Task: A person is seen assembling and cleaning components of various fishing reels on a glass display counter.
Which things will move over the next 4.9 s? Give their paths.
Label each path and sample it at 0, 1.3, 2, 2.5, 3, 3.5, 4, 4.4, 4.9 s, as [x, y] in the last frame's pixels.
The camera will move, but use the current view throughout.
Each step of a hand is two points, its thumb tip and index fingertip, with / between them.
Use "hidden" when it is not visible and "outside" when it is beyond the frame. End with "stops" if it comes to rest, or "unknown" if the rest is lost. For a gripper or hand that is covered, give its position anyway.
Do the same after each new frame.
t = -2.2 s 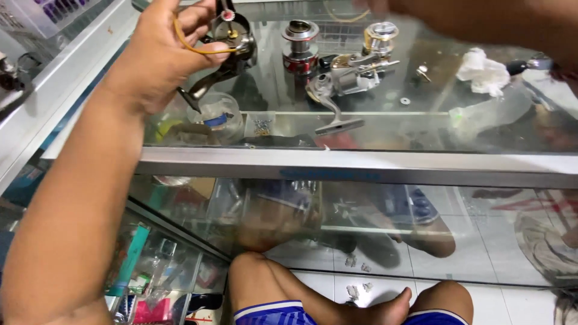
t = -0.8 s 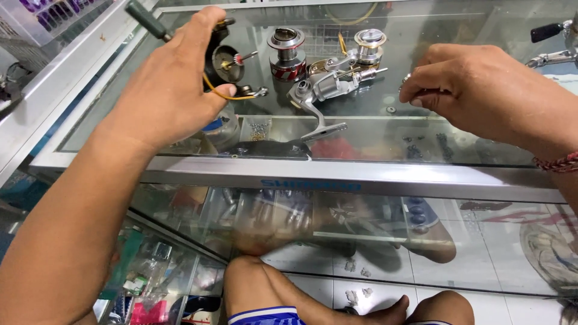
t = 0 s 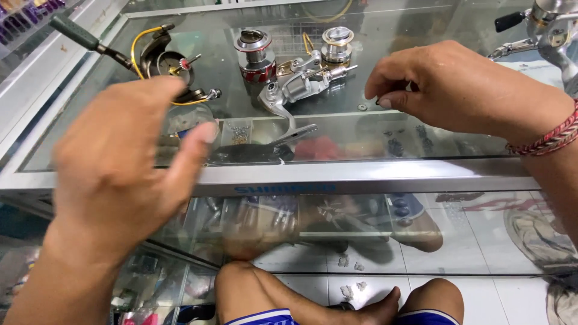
silver spinning reel body: [296, 88] [307, 91] [312, 88] stops
small metal washer: [362, 107] [362, 107] [358, 110] [361, 69] [348, 76] stops
left hand: [211, 118]/[183, 78] [304, 114]/[314, 89] [306, 111]/[323, 83] [309, 114]/[322, 83] [313, 114]/[326, 85] stops
right hand: [388, 97]/[376, 100] [376, 112]/[365, 110] [372, 115]/[369, 115] [368, 85]/[361, 75] [357, 89]/[348, 80] [353, 83]/[348, 71] [352, 82]/[353, 71] [352, 82]/[350, 70] [356, 80]/[348, 71]

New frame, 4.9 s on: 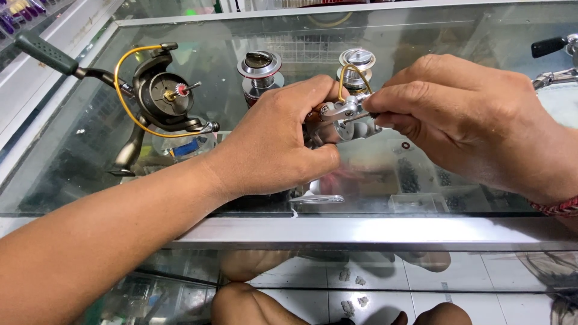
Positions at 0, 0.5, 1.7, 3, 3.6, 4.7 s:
small dark red washer: [406, 145] [406, 145] hidden hidden [382, 119] hidden
left hand: [330, 155]/[342, 123] [329, 154]/[340, 124] [331, 153]/[333, 133] [332, 156]/[341, 131] [334, 158]/[349, 124] [334, 155]/[334, 136]
right hand: [380, 114]/[372, 103] [385, 112]/[372, 102] [362, 119]/[382, 123] [412, 146]/[414, 145] [384, 123]/[384, 117] [392, 113]/[375, 111]

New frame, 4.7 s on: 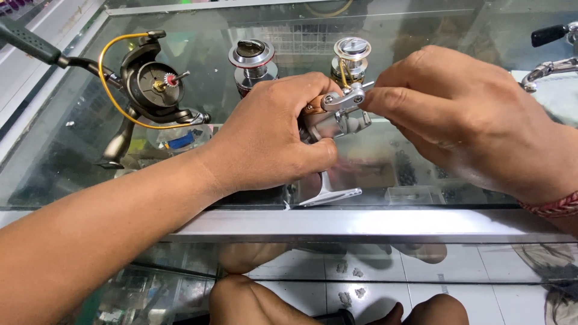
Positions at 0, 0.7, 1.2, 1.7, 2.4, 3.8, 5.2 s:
silver and gold spool: [350, 60] [350, 60] [350, 60] [372, 68] [379, 73] [381, 73] [398, 58]
silver drag knob: [352, 46] [352, 46] [352, 46] [375, 54] [382, 58] [390, 56] [396, 129]
left hand: [326, 146]/[326, 127] [329, 148]/[340, 117] [320, 135]/[304, 121] [319, 137]/[305, 123] [323, 140]/[335, 102] [322, 140]/[334, 105] [337, 127]/[337, 97]
right hand: [386, 103]/[368, 101] [353, 118]/[360, 103] [391, 53]/[373, 24] [375, 73]/[361, 50] [389, 56]/[378, 52] [400, 48]/[389, 49] [424, 19]/[382, 23]

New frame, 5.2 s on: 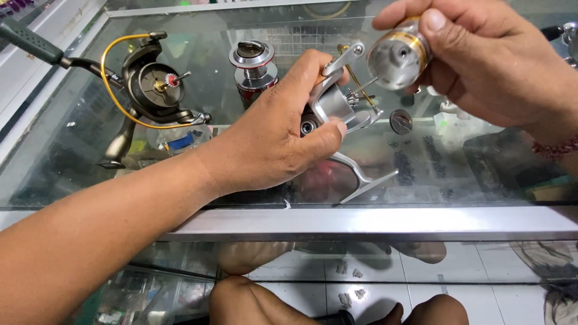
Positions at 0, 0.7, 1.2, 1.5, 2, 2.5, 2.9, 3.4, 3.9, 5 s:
silver spinning reel body: [327, 107] [325, 107] [320, 112] [318, 114] [314, 112] [312, 115] [311, 117] [309, 120] stops
silver and gold spool: [399, 57] [374, 83] [361, 98] [360, 97] [353, 96] [346, 103] [340, 108] [340, 117] stops
silver drag knob: [401, 121] [401, 121] [401, 121] [401, 121] [401, 121] [401, 121] [401, 121] [401, 121] [401, 121] [401, 100]
left hand: [340, 125]/[340, 95] [340, 124]/[342, 78] [333, 132]/[336, 82] [329, 146]/[342, 81] [324, 146]/[339, 79] unknown
right hand: [426, 18]/[383, 23] [393, 64]/[361, 42] [392, 118]/[362, 58] [386, 121]/[362, 66] [376, 125]/[363, 75] unknown

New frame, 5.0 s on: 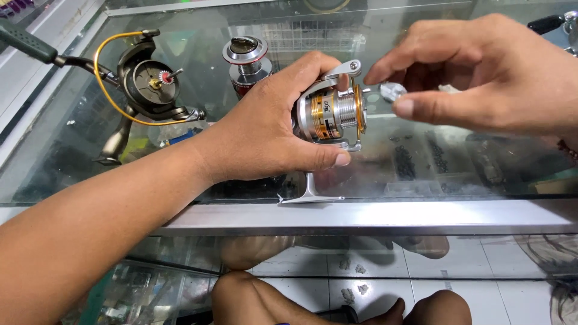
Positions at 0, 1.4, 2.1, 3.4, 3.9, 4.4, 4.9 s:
silver drag knob: [392, 92] [367, 98] [368, 98] [373, 97] [368, 98] stops
left hand: [349, 159]/[346, 91] [346, 154]/[335, 95] stops
right hand: [395, 115]/[369, 86] [375, 107]/[381, 100] [371, 115]/[381, 91] [377, 101]/[379, 80] [374, 107]/[380, 91] [372, 101]/[375, 87] [373, 102]/[388, 102]

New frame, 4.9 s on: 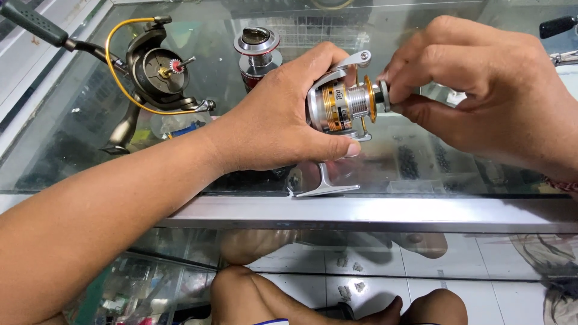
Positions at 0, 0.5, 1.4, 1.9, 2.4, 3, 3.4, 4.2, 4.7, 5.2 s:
right hand: [386, 99]/[401, 100] [383, 102]/[389, 87] [380, 107]/[391, 98] [393, 107]/[382, 85] [386, 102]/[377, 86] [387, 101]/[392, 90] [386, 102]/[382, 82] [383, 98]/[379, 84] [390, 105]/[388, 88] [382, 89]/[393, 116]

